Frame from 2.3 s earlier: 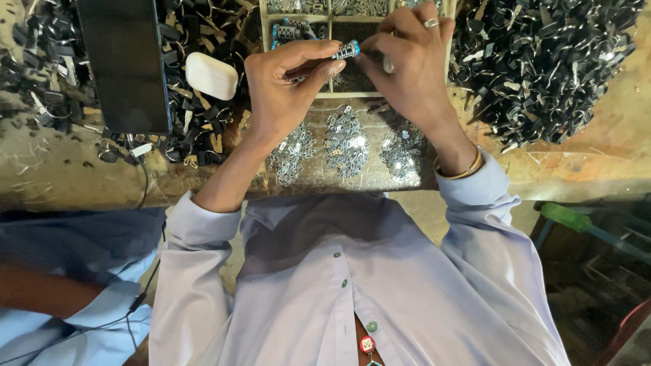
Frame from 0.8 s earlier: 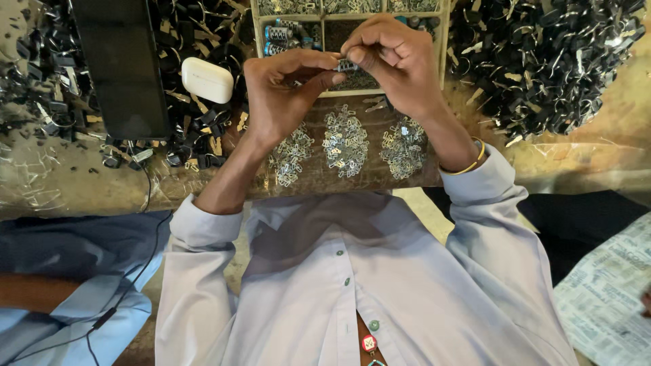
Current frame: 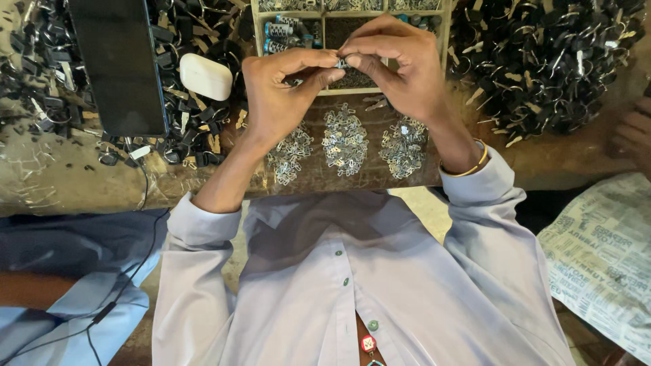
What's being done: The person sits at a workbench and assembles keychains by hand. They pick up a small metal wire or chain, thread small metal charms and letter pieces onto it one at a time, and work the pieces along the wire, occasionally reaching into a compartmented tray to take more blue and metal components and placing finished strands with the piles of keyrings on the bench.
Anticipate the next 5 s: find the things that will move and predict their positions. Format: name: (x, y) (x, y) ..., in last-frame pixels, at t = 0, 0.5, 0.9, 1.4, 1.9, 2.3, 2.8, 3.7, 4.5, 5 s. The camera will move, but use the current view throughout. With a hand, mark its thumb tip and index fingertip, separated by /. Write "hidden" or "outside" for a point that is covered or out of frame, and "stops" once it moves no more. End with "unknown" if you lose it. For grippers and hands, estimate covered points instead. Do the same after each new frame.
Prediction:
metal lock cylinder with blue cap: (342, 62) (344, 54) (344, 55) (340, 51) (329, 108) (322, 190) (326, 197) hidden (331, 192) (334, 194)
left hand: (336, 71)/(331, 56) (334, 68)/(331, 55) (333, 69)/(330, 56) (330, 62)/(324, 49) (316, 115)/(310, 109) (318, 197)/(312, 184) (322, 204)/(319, 194) (322, 199)/(315, 187) (326, 198)/(322, 189) (325, 200)/(325, 194)
right hand: (352, 55)/(348, 50) (362, 43)/(366, 36) (354, 49)/(356, 43) (396, 78)/(398, 63) (387, 131)/(395, 128) (355, 196)/(363, 178) (351, 203)/(356, 184) (292, 164)/(294, 151) (313, 178)/(317, 158) (379, 179)/(387, 169)

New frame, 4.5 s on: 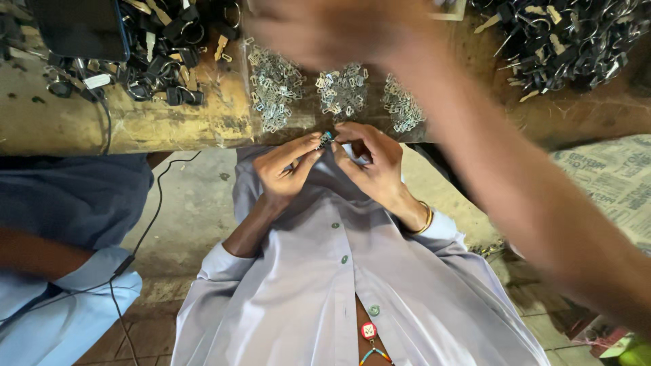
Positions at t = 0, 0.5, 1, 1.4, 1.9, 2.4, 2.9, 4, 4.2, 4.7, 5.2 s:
metal lock cylinder with blue cap: (324, 139) (327, 146) (319, 142) (320, 139) (327, 139) (278, 143) (310, 143) (326, 145) (319, 142) (319, 137) (327, 149)
left hand: (318, 150)/(314, 139) (317, 152)/(317, 145) (313, 152)/(310, 140) (317, 150)/(312, 137) (319, 150)/(316, 139) (276, 153)/(270, 145) (304, 154)/(300, 143) (318, 154)/(317, 145) (313, 152)/(311, 140) (313, 150)/(310, 136) (313, 160)/(317, 150)
right hand: (303, 117)/(309, 90) (379, 130)/(388, 118) (366, 149)/(370, 137) (361, 142)/(366, 140) (333, 143)/(340, 140) (296, 148)/(297, 121) (338, 140)/(334, 127) (368, 146)/(376, 131) (361, 150)/(367, 149) (332, 146)/(337, 141) (332, 157)/(337, 140)

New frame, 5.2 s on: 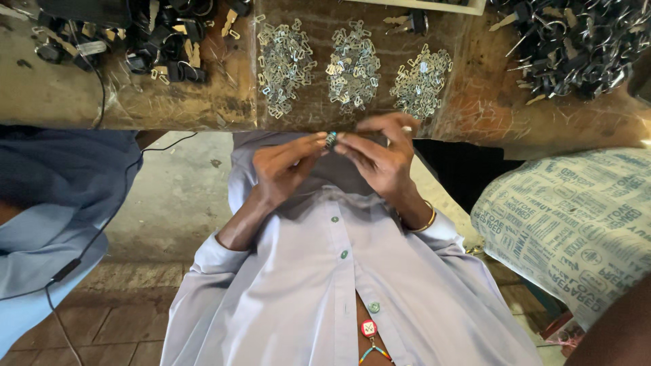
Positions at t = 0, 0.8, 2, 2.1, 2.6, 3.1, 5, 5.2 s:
left hand: (315, 150)/(320, 141) (321, 146)/(320, 133) (321, 143)/(319, 130) (321, 143)/(322, 133) (321, 156)/(330, 145) (314, 134)/(326, 126) outside/(362, 354) outside
right hand: (334, 148)/(342, 131) (337, 142)/(347, 138) (334, 140)/(342, 135) (332, 141)/(342, 136) (369, 88)/(379, 79) (395, 41)/(420, 18) unknown

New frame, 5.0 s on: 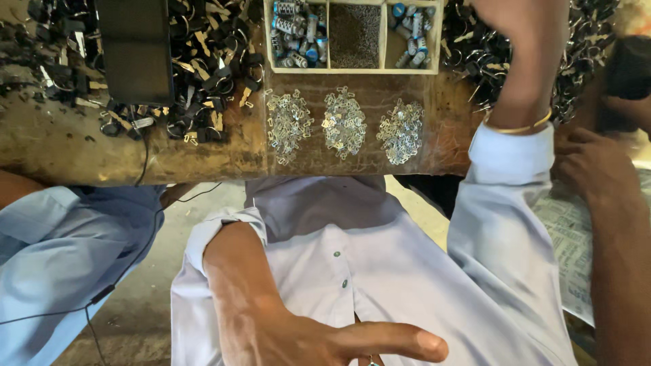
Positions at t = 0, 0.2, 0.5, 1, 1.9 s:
left hand: outside/(357, 322) outside/(367, 332) outside/(370, 364) (395, 36)/(413, 12) (371, 19)/(391, 5)

